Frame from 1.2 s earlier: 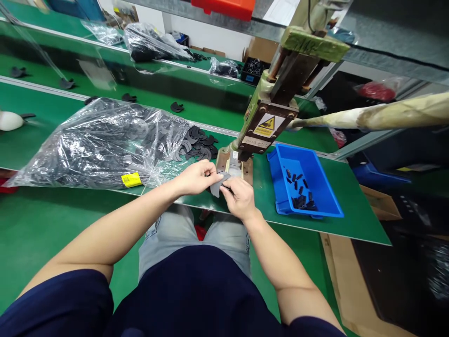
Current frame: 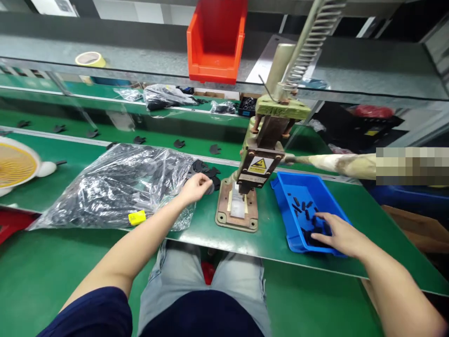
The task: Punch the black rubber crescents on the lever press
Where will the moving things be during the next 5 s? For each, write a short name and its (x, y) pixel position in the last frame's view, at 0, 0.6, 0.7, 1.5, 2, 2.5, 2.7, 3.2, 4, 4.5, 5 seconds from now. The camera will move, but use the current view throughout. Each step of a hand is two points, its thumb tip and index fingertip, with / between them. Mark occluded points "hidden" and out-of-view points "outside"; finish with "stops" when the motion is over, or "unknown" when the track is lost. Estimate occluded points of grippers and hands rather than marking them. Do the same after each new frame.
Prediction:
tape-wrapped press lever: (365, 167) (365, 167) (365, 167) (365, 167) (365, 167) (365, 167) (365, 167) (359, 180) (295, 204) stops
small black strip: hidden hidden (298, 211) (244, 227) (243, 228) (238, 220) (230, 198) (239, 197) hidden hidden hidden
left hand: (211, 182)/(209, 183) (196, 218)/(195, 216) (197, 218)/(196, 215) (244, 236)/(246, 226) (240, 235)/(241, 230) (240, 228)/(234, 222) (232, 201)/(228, 197) (235, 199)/(235, 199) (186, 183)/(187, 176) (193, 177)/(194, 175) (213, 201)/(213, 196)
right hand: (312, 232)/(312, 217) (298, 217)/(298, 215) (302, 217)/(301, 215) (246, 232)/(246, 226) (245, 234)/(243, 226) (252, 229)/(245, 219) (304, 207)/(296, 191) (382, 186)/(363, 182) (275, 240)/(284, 237) (280, 236)/(288, 244) (282, 238)/(289, 245)

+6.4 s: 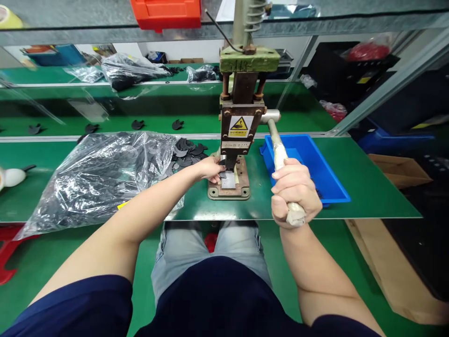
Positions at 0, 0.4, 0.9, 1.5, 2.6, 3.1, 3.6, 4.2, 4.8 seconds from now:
tape-wrapped press lever: (281, 158) (281, 158) (282, 158) (281, 157) (281, 156) (282, 158) (327, 99) (348, 90) (348, 90)
black rubber crescent: (223, 165) (227, 172) (226, 170) (226, 170) (226, 170) (226, 170) (223, 168) (210, 188) (214, 191)
black rubber crescent: hidden hidden (198, 164) (202, 163) (218, 165) (219, 168) (217, 172) (204, 188) (211, 193)
left hand: (230, 169)/(226, 167) (226, 178)/(225, 177) (201, 170)/(197, 161) (203, 170)/(197, 170) (222, 165)/(216, 168) (224, 167)/(214, 168) (224, 164)/(212, 169) (206, 181)/(199, 185) (215, 183)/(199, 195)
right hand: (271, 195)/(277, 201) (270, 195)/(278, 201) (270, 194)/(277, 200) (270, 195)/(277, 199) (270, 194)/(277, 199) (272, 195)/(279, 199) (328, 122)/(390, 52) (215, 189)/(214, 186) (217, 195)/(218, 195)

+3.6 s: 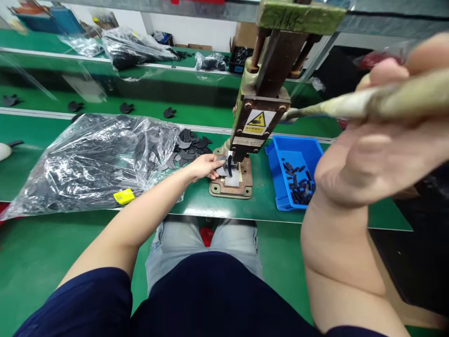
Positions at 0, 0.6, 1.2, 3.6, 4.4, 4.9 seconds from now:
tape-wrapped press lever: (365, 104) (387, 97) stops
black rubber crescent: (230, 166) (218, 186) (222, 190) hidden hidden hidden
black rubber crescent: (222, 168) (209, 185) (217, 191) hidden hidden hidden
small black strip: hidden hidden hidden hidden (297, 172) (226, 191)
left hand: (230, 161)/(217, 166) (213, 178)/(204, 181) (221, 181)/(203, 191) (201, 179)/(200, 170) (219, 182)/(218, 173) (227, 196)/(231, 189)
right hand: (382, 130)/outside (220, 187)/(219, 184) (223, 194)/(223, 193) (297, 188)/(297, 185) (297, 177)/(295, 172) (234, 192)/(228, 192)

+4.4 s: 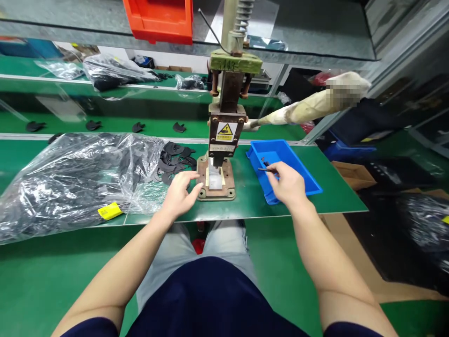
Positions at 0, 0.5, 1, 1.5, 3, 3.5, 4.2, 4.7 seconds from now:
tape-wrapped press lever: (309, 108) (309, 108) (309, 108) (311, 107) (260, 162) stops
small black strip: (267, 169) (208, 192) (210, 197) (210, 170) hidden hidden hidden hidden
black rubber crescent: hidden (184, 182) (184, 182) hidden (191, 182) (196, 171) (211, 167) (210, 166)
left hand: (202, 185)/(200, 178) (209, 196)/(212, 190) (209, 201)/(208, 200) (209, 171)/(205, 170) (190, 186)/(185, 186) (198, 176)/(191, 176) (216, 169)/(207, 167) (217, 168)/(211, 167)
right hand: (267, 174)/(266, 170) (215, 192)/(211, 193) (212, 199)/(206, 197) (336, 116)/(308, 97) (255, 194)/(257, 199) stops

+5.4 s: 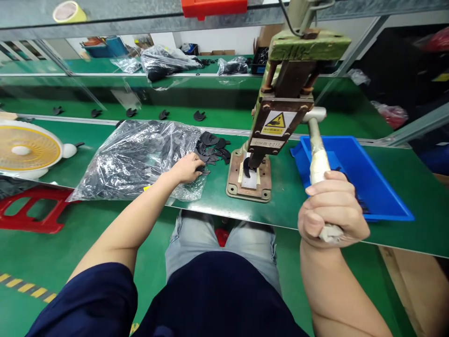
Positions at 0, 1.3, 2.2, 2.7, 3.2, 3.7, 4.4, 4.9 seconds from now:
tape-wrapped press lever: (320, 165) (321, 170) (314, 165) (310, 161) (432, 80) (438, 89) stops
black rubber crescent: (247, 168) (247, 168) (247, 168) (247, 168) (248, 167) (235, 176) (226, 185) (226, 187)
black rubber crescent: (201, 168) (243, 170) (241, 167) (240, 166) (241, 170) (226, 177) (222, 183) (224, 190)
left hand: (200, 172)/(204, 165) (250, 167)/(239, 166) (248, 165)/(239, 166) (248, 166)/(234, 168) (245, 165)/(238, 169) (233, 174)/(221, 179) (230, 179)/(216, 182) (230, 180)/(221, 187)
right hand: (307, 211)/(310, 217) (307, 212)/(310, 216) (308, 212)/(311, 217) (308, 212)/(312, 218) (342, 129)/(349, 119) (238, 185)/(241, 176) (232, 187)/(232, 183) (231, 190)/(231, 187)

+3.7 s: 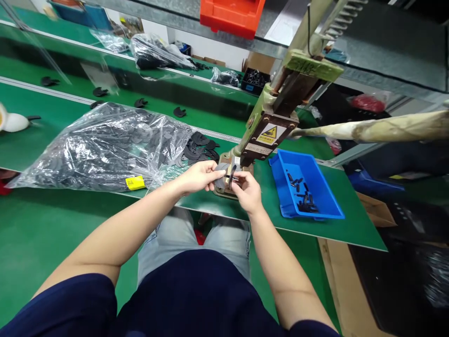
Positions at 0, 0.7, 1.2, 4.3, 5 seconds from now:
black rubber crescent: (232, 174) (224, 181) (223, 183) hidden hidden
black rubber crescent: (222, 174) (216, 180) (218, 186) hidden hidden
small black strip: hidden hidden hidden (294, 179) (226, 193)
left hand: (229, 172)/(217, 176) (225, 177)/(211, 179) (225, 177)/(216, 184) (219, 180)/(227, 177) (224, 195)/(237, 185)
right hand: (231, 183)/(232, 175) (226, 184)/(225, 181) (224, 187)/(223, 184) (292, 187)/(295, 183) (226, 198)/(227, 195)

